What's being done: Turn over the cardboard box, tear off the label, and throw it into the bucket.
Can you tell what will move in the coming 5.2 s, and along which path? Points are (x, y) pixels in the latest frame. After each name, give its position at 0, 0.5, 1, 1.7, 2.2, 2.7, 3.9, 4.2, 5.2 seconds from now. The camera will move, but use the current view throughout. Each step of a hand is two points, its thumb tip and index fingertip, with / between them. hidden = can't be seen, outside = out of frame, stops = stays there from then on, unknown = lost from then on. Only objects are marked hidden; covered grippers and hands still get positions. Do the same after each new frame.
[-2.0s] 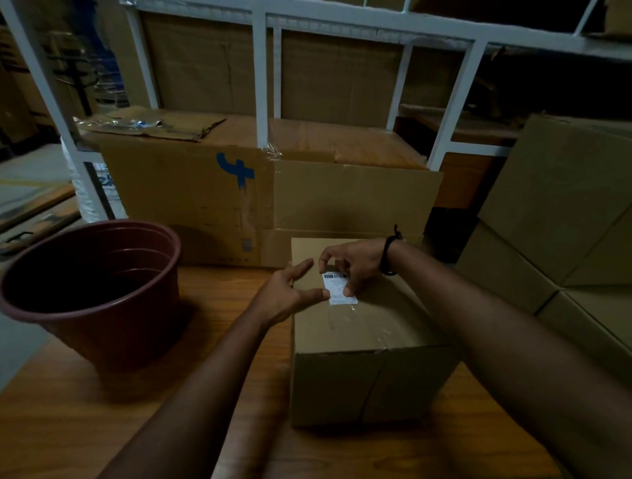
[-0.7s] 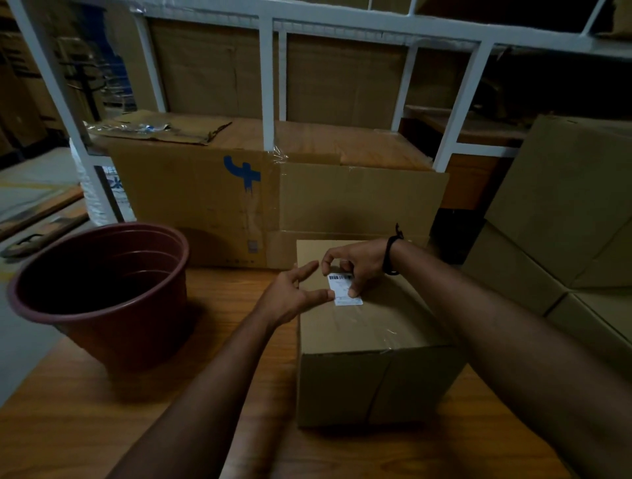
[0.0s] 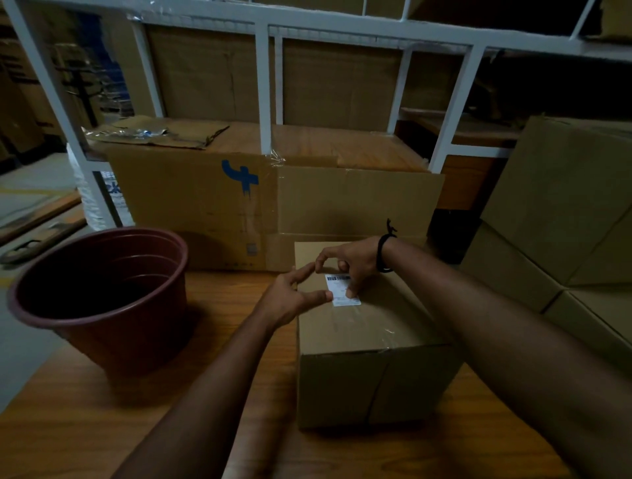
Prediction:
barcode label with clear tape: (343, 290) (343, 290) (343, 290) (343, 290) (342, 290) (341, 290) (397, 274) (384, 271) (187, 250)
left hand: (335, 291)/(314, 258) (330, 291)/(311, 257) (331, 291)/(313, 257) (334, 292)/(314, 259) (332, 293)/(314, 259) (333, 294)/(314, 260) (335, 298)/(314, 261) (363, 260)/(366, 261) (131, 308)/(121, 289)
right hand: (349, 295)/(321, 270) (347, 295)/(323, 266) (348, 297)/(347, 280) (352, 296)/(355, 279) (348, 297)/(352, 283) (337, 297)/(351, 282) (400, 280)/(417, 257) (387, 278)/(403, 252) (194, 252)/(194, 247)

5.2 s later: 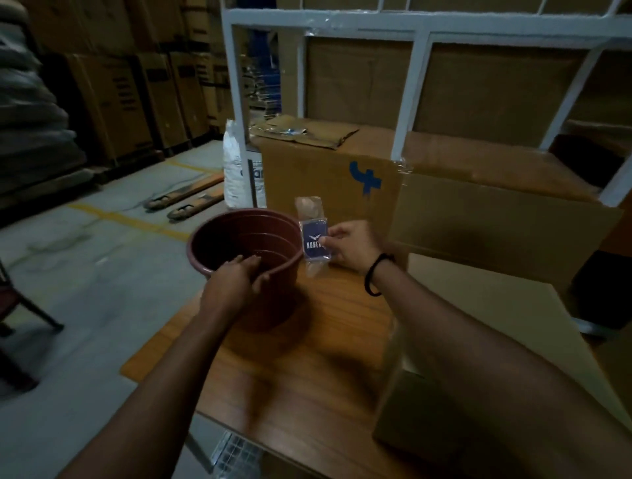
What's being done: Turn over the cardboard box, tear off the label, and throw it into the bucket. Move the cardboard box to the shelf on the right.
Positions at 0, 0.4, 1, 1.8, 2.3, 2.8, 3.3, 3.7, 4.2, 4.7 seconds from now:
small plain cardboard box: (489, 365) (489, 365) (489, 365) (489, 365) (489, 365) (489, 365) (483, 374) (490, 384) (504, 375) (497, 366)
barcode label with clear tape: (316, 239) (266, 247) hidden hidden hidden hidden hidden hidden hidden hidden
left hand: (264, 276)/(259, 259) (256, 293)/(252, 272) (367, 316)/(365, 286) (431, 379)/(426, 326) (431, 379)/(426, 324) (436, 381)/(426, 325) (422, 412)/(428, 358) (428, 345)/(437, 311) (448, 374)/(443, 310) (427, 317)/(445, 290)
right hand: (321, 242)/(322, 237) (264, 232)/(269, 231) (402, 253)/(402, 257) (478, 339)/(469, 306) (485, 339)/(468, 308) (566, 381)/(543, 348) (544, 459)/(584, 413) (579, 389)/(607, 334) (577, 376)/(603, 326) (564, 365)/(580, 323)

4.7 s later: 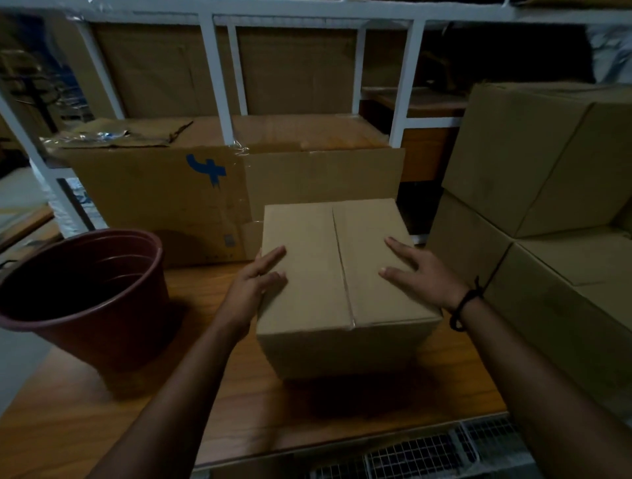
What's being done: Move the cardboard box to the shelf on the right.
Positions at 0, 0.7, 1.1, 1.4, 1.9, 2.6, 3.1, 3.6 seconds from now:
small plain cardboard box: (343, 291) (356, 316) (369, 331) (431, 343) outside outside outside outside
left hand: (283, 276)/(288, 247) (307, 312)/(295, 274) (334, 346)/(304, 298) (393, 360)/(341, 287) outside outside outside outside
right hand: (380, 270)/(385, 236) (406, 284)/(397, 264) (410, 327)/(402, 283) (488, 322)/(472, 261) outside outside outside outside

